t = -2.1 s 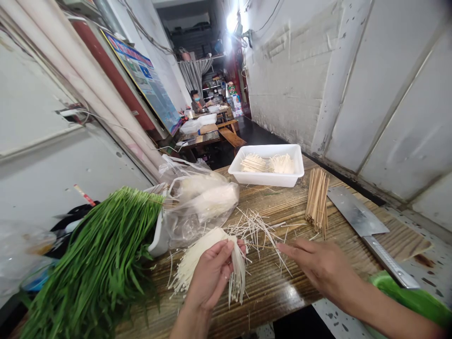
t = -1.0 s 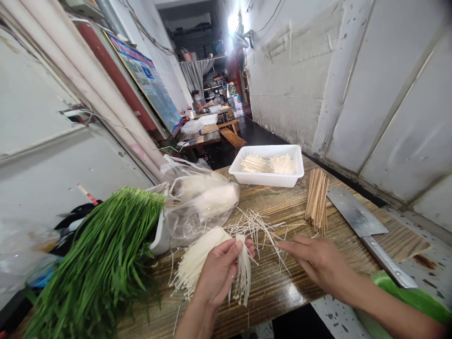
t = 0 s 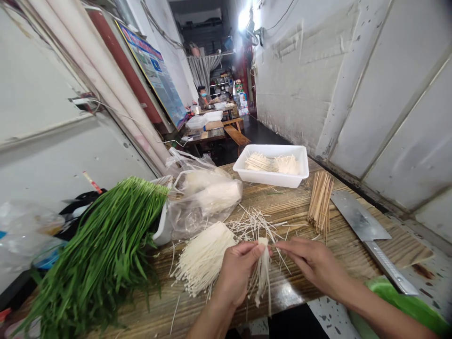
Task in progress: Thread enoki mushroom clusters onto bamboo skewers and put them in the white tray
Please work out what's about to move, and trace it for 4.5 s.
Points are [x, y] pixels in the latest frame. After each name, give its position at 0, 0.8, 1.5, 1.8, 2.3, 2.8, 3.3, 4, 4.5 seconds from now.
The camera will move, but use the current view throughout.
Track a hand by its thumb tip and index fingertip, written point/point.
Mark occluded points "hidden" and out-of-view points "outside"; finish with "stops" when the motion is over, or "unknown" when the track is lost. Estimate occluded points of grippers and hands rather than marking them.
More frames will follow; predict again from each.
bamboo skewer: [272, 246] [304, 229] [296, 237] [296, 237] [299, 238] [278, 241] [269, 233] stops
enoki mushroom cluster: [263, 268] [285, 236] [280, 242] [281, 242] [282, 243] [266, 250] [259, 241] [261, 243] [264, 243]
enoki mushroom cluster: hidden hidden hidden hidden [225, 253] [224, 247] [227, 244] [228, 245] [231, 246]
left hand: [264, 244]/[267, 242] [227, 245]/[228, 238] [227, 244]/[230, 239] [230, 248]/[230, 244] [232, 252]/[231, 252] [223, 227]/[226, 224] [229, 225]/[233, 226] [231, 224]/[235, 226] [235, 225]/[239, 227]
right hand: [289, 249]/[273, 246] [313, 239]/[304, 231] [308, 246]/[298, 239] [307, 247]/[297, 240] [309, 248]/[298, 240] [294, 248]/[278, 242] [285, 240]/[268, 235] [286, 241]/[270, 236] [290, 242]/[272, 236]

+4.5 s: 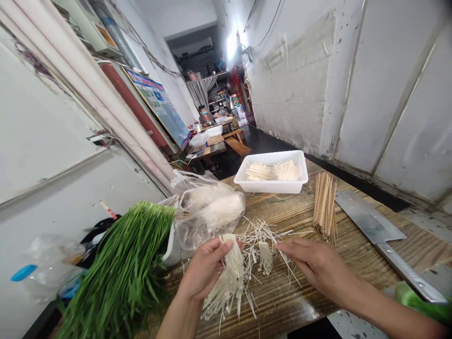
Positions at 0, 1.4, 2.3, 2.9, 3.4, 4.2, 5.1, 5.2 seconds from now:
enoki mushroom cluster: [266, 257] [268, 259] [268, 258] [270, 260] [271, 259] [273, 260] [269, 265] [270, 267]
enoki mushroom cluster: [233, 263] [236, 263] [235, 263] [236, 264] [239, 264] [245, 267] stops
left hand: [235, 241]/[240, 242] [235, 241]/[241, 241] [236, 241]/[242, 242] [238, 243]/[244, 243] [240, 242]/[246, 244] [249, 247]/[254, 248] [247, 245]/[251, 243] [246, 246]/[252, 245]
right hand: [291, 253]/[274, 248] [295, 254]/[277, 249] [296, 253]/[277, 248] [297, 254]/[279, 251] [299, 255]/[281, 253] [297, 253]/[279, 249] stops

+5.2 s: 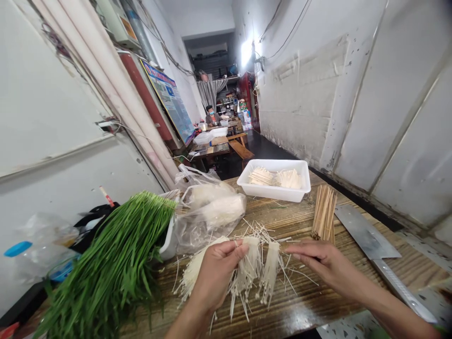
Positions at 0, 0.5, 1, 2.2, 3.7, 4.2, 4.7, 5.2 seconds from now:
bamboo skewer: [282, 248] [290, 253] [290, 254] [307, 222] [307, 232] [300, 240] [284, 255] [282, 253]
enoki mushroom cluster: [270, 269] [279, 278] [279, 279] [292, 228] [293, 235] [288, 245] [274, 266] [274, 264]
enoki mushroom cluster: [249, 265] [254, 273] [256, 276] [279, 222] [281, 229] [277, 239] [261, 261] [261, 259]
enoki mushroom cluster: hidden hidden hidden hidden hidden [226, 265] [240, 260] [244, 261]
left hand: [250, 246]/[255, 245] [258, 255]/[265, 255] [257, 254]/[263, 260] [242, 231]/[245, 226] [234, 265]/[236, 257] [236, 260]/[233, 259] [238, 244]/[240, 241] [243, 246]/[248, 241]
right hand: [295, 256]/[280, 251] [301, 260]/[287, 257] [306, 261]/[288, 257] [319, 233]/[309, 225] [319, 244]/[309, 234] [316, 252]/[303, 242] [303, 264]/[285, 256] [301, 262]/[282, 256]

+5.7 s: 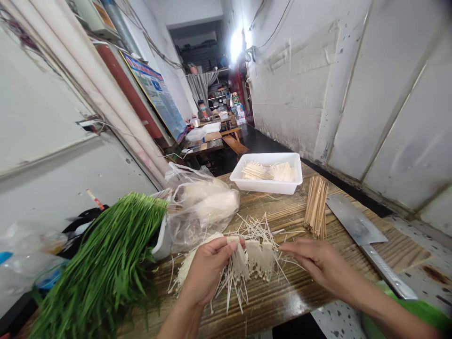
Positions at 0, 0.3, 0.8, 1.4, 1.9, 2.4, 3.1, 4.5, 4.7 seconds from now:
bamboo skewer: [276, 248] [280, 247] [280, 248] [276, 246] [279, 231] [243, 255] [239, 259] [277, 216] [284, 211]
enoki mushroom cluster: [268, 260] [273, 267] [273, 273] [269, 272] [267, 238] [242, 239] [251, 242] [263, 223] [269, 217]
enoki mushroom cluster: [255, 256] [258, 263] [260, 269] [259, 270] [259, 233] [238, 232] [248, 234] [256, 216] [260, 211]
enoki mushroom cluster: [238, 259] [241, 263] [246, 267] [248, 268] [251, 227] [234, 226] [244, 228] [249, 211] [252, 205]
left hand: [239, 243]/[244, 238] [244, 246]/[249, 243] [251, 255]/[257, 248] [254, 251]/[258, 239] [236, 246]/[236, 258] [229, 227]/[236, 217] [227, 235]/[231, 225] [209, 238]/[215, 226] [219, 238]/[222, 227]
right hand: [293, 253]/[276, 251] [292, 253]/[277, 252] [291, 254]/[278, 254] [285, 254]/[275, 256] [290, 235]/[279, 234] [250, 268]/[241, 260] [247, 275]/[233, 275] [280, 224]/[274, 231] [287, 216]/[282, 221]

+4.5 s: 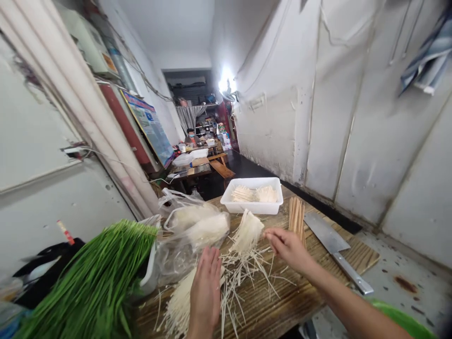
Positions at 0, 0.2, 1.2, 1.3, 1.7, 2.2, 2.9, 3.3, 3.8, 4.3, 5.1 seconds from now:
bamboo skewer: [263, 230] [268, 224] [248, 236] [254, 230] [267, 233] [263, 269] [265, 272] [265, 272] [266, 272] [265, 271] [277, 238]
enoki mushroom cluster: [253, 236] [257, 230] [242, 247] [248, 235] [264, 228] [265, 250] [267, 252] [267, 252] [266, 252] [265, 252] [270, 234]
enoki mushroom cluster: [246, 232] [250, 226] [233, 247] [241, 233] [258, 224] [260, 245] [261, 247] [261, 247] [260, 247] [259, 249] [264, 231]
enoki mushroom cluster: [241, 227] [244, 222] [225, 248] [233, 231] [253, 222] [255, 242] [256, 244] [255, 245] [254, 245] [254, 246] [259, 229]
left hand: [205, 258]/[210, 247] [215, 256]/[216, 245] [231, 238]/[233, 230] [231, 237]/[227, 223] [239, 239]/[236, 220] [260, 285]/[259, 259] [260, 288]/[260, 262] [260, 288]/[260, 260] [263, 297]/[261, 267] [242, 284]/[244, 266] [222, 278]/[225, 279]
right hand: [266, 235]/[262, 243] [270, 227]/[267, 233] [253, 237]/[251, 246] [258, 230]/[256, 237] [271, 238]/[266, 241] [270, 277]/[270, 278] [270, 284]/[269, 283] [269, 283]/[270, 287] [271, 281]/[269, 285] [276, 275]/[271, 272] [282, 243]/[280, 240]

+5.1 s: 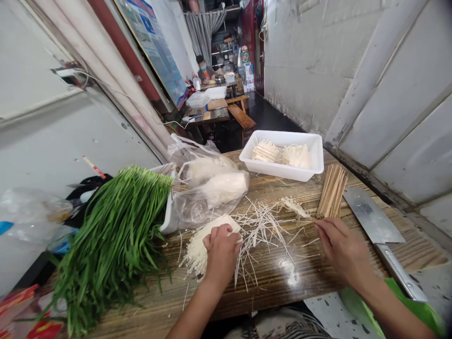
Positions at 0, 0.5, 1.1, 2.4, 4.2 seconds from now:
bamboo skewer: [310, 218] [315, 205] [286, 231] hidden [291, 236]
enoki mushroom cluster: [301, 211] [301, 200] [278, 245] hidden [280, 251]
enoki mushroom cluster: [294, 206] [290, 196] [265, 242] hidden [268, 248]
enoki mushroom cluster: [287, 202] [279, 191] [252, 237] hidden [256, 244]
enoki mushroom cluster: hidden [235, 241] [236, 242] [237, 244] [246, 242]
left hand: [239, 241]/[241, 242] [237, 220]/[237, 215] [232, 218]/[236, 216] [236, 219]/[241, 220] [249, 225]/[253, 225]
right hand: [317, 227]/[314, 222] [328, 216]/[319, 206] [309, 245]/[287, 235] unknown

